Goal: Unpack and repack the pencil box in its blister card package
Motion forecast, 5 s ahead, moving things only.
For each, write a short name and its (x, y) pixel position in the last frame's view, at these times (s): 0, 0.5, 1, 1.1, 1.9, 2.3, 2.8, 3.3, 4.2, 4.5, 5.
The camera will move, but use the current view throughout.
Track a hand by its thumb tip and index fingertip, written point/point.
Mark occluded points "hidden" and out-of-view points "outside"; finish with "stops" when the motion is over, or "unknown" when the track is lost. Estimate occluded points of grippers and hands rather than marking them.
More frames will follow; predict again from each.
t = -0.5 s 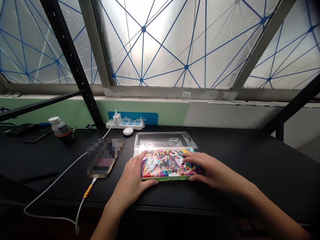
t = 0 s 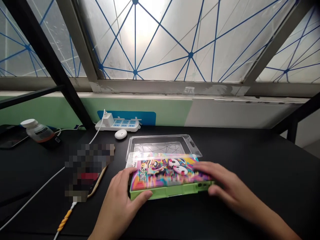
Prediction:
colorful cartoon pencil box: (171, 177) (175, 175) (171, 177) (168, 175) (168, 175) (170, 174) (171, 181) (168, 171) (161, 141) (162, 139) (155, 143)
printed cardboard backing card: (165, 167) (165, 167) (165, 167) (165, 167) (165, 167) (165, 167) (165, 167) (165, 167) (165, 167) (167, 170) (175, 180)
left hand: (146, 189)/(138, 168) (143, 181)/(139, 166) (144, 186)/(138, 160) (146, 192)/(138, 159) (142, 191)/(136, 158) (142, 185)/(140, 162) (142, 187)/(136, 161) (128, 180)/(131, 161) (148, 143)/(144, 135) (157, 144)/(154, 132) (157, 146)/(154, 139)
right hand: (204, 181)/(195, 165) (202, 173)/(200, 168) (197, 169)/(198, 164) (181, 170)/(182, 159) (165, 166)/(167, 161) (169, 171)/(171, 165) (204, 222)/(196, 174) (200, 181)/(199, 163) (181, 150)/(178, 140) (175, 168)/(169, 156) (173, 179)/(171, 169)

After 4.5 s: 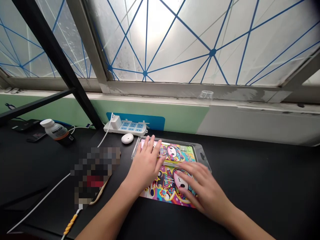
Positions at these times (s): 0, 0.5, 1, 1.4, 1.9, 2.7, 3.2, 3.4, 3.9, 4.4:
colorful cartoon pencil box: (169, 153) (161, 155) (161, 155) (154, 164) (156, 166) (161, 169) (171, 176) (171, 176) hidden hidden
printed cardboard backing card: (173, 185) (181, 200) (189, 216) (223, 183) (235, 185) (248, 192) (241, 197) (233, 192) (185, 179) (185, 177)
clear plastic blister tray: (171, 153) (171, 153) (171, 153) (158, 168) (161, 168) (166, 172) (177, 180) (173, 180) hidden hidden
left hand: (163, 157)/(161, 142) (164, 159)/(160, 150) (161, 158)/(160, 150) (163, 164)/(159, 162) (163, 166)/(162, 155) (170, 170)/(168, 159) (157, 154)/(157, 149) (150, 147)/(153, 145) (140, 142)/(150, 147) (163, 166)/(160, 151)
right hand: (181, 188)/(175, 174) (178, 201)/(177, 188) (183, 187)/(193, 190) (213, 161)/(218, 170) (206, 164)/(209, 164) (208, 166)/(210, 166) (208, 169)/(210, 170) (210, 169)/(211, 166) (163, 159)/(166, 155) (186, 167)/(191, 162)

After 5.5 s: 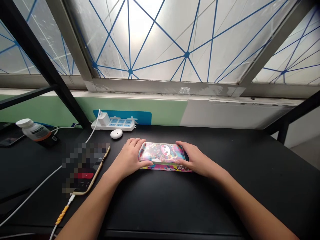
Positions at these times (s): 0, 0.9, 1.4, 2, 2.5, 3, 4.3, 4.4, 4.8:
colorful cartoon pencil box: (162, 153) (162, 155) (157, 155) (150, 156) (150, 153) (153, 153) (159, 152) (160, 152) (160, 149)
printed cardboard backing card: (166, 162) (165, 149) (166, 156) (190, 154) (188, 150) (221, 156) (165, 179) stops
clear plastic blister tray: (164, 154) (163, 156) (157, 157) (150, 157) (150, 154) (161, 149) stops
left hand: (151, 163)/(147, 142) (150, 161)/(148, 153) (159, 173)/(154, 146) (158, 171)/(151, 145) (160, 166)/(155, 145) (149, 155)/(151, 145) (157, 153)/(157, 143) (158, 153)/(157, 142) (154, 149)/(153, 139)
right hand: (175, 161)/(175, 144) (175, 161)/(173, 152) (161, 185)/(154, 160) (193, 176)/(183, 159) (160, 177)/(154, 152) (205, 161)/(188, 150) (165, 153)/(167, 148) (168, 154)/(169, 145) (167, 153)/(169, 142)

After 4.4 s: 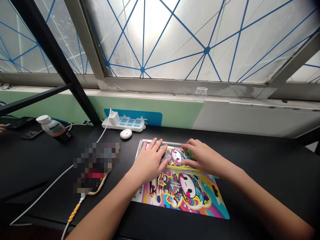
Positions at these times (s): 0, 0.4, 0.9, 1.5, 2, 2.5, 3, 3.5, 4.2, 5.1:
colorful cartoon pencil box: (171, 157) (171, 154) (175, 171) (178, 191) (182, 196) (177, 190) (177, 190) (169, 190) (169, 188) (173, 187)
left hand: (169, 158)/(168, 146) (166, 154)/(165, 142) (155, 173)/(162, 166) (147, 205)/(145, 173) (144, 204)/(142, 169) (142, 189)/(142, 173) (144, 189)/(143, 172) (149, 202)/(138, 164) (139, 197)/(134, 163) (127, 187)/(137, 169)
right hand: (181, 160)/(181, 149) (179, 158)/(181, 147) (206, 183)/(198, 171) (202, 212)/(200, 183) (217, 177)/(211, 175) (214, 215)/(210, 182) (206, 187)/(210, 197) (171, 184)/(171, 173) (170, 190)/(173, 185) (209, 199)/(205, 181)

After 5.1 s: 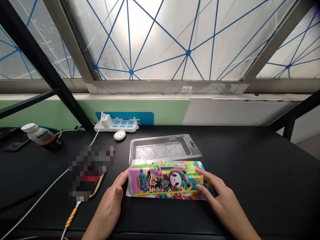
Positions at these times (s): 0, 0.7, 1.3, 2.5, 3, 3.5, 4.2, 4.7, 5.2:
colorful cartoon pencil box: (166, 179) (168, 151) (164, 149) (151, 148) (155, 157) (156, 157) (156, 158) (168, 160) (164, 159)
printed cardboard backing card: (168, 180) (168, 180) (168, 180) (204, 165) (218, 166) (221, 161) (223, 163) (216, 166) (207, 164)
clear plastic blister tray: (164, 148) (164, 148) (164, 148) (164, 148) (156, 158) (157, 158) (157, 158) (169, 161) (165, 161)
left hand: (124, 184)/(132, 167) (151, 173)/(140, 148) (151, 159)/(144, 146) (163, 147)/(158, 148) (169, 156)/(166, 148) (169, 155)/(168, 147) (169, 155)/(169, 148) (172, 146)/(173, 143) (154, 134)/(158, 136)
right hand: (199, 186)/(196, 171) (197, 163)/(196, 146) (181, 155)/(179, 144) (198, 149)/(206, 157) (193, 151)/(194, 154) (197, 147)/(200, 149) (199, 145)/(200, 147) (193, 148)/(195, 150) (191, 154)/(190, 144)

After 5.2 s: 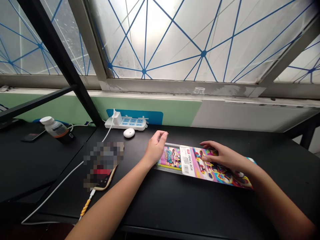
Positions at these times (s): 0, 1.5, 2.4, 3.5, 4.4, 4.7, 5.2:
colorful cartoon pencil box: (175, 159) (188, 154) (180, 155) (187, 154) (186, 152) hidden hidden
printed cardboard backing card: (218, 167) (193, 158) (179, 162) (190, 144) (190, 148) (184, 153) (185, 154)
clear plastic blister tray: (176, 161) (188, 154) (179, 157) (186, 155) (186, 153) hidden hidden
left hand: (166, 133)/(169, 136) (173, 155)/(172, 155) (174, 166)/(178, 145) (180, 154)/(170, 137) (176, 155)/(174, 147) (176, 167)/(174, 152) (182, 168)/(173, 139)
right hand: (202, 156)/(199, 146) (197, 157)/(202, 158) (190, 166)/(188, 146) (200, 151)/(200, 151) (194, 158)/(193, 147) (186, 163)/(181, 158) (179, 171)/(174, 151)

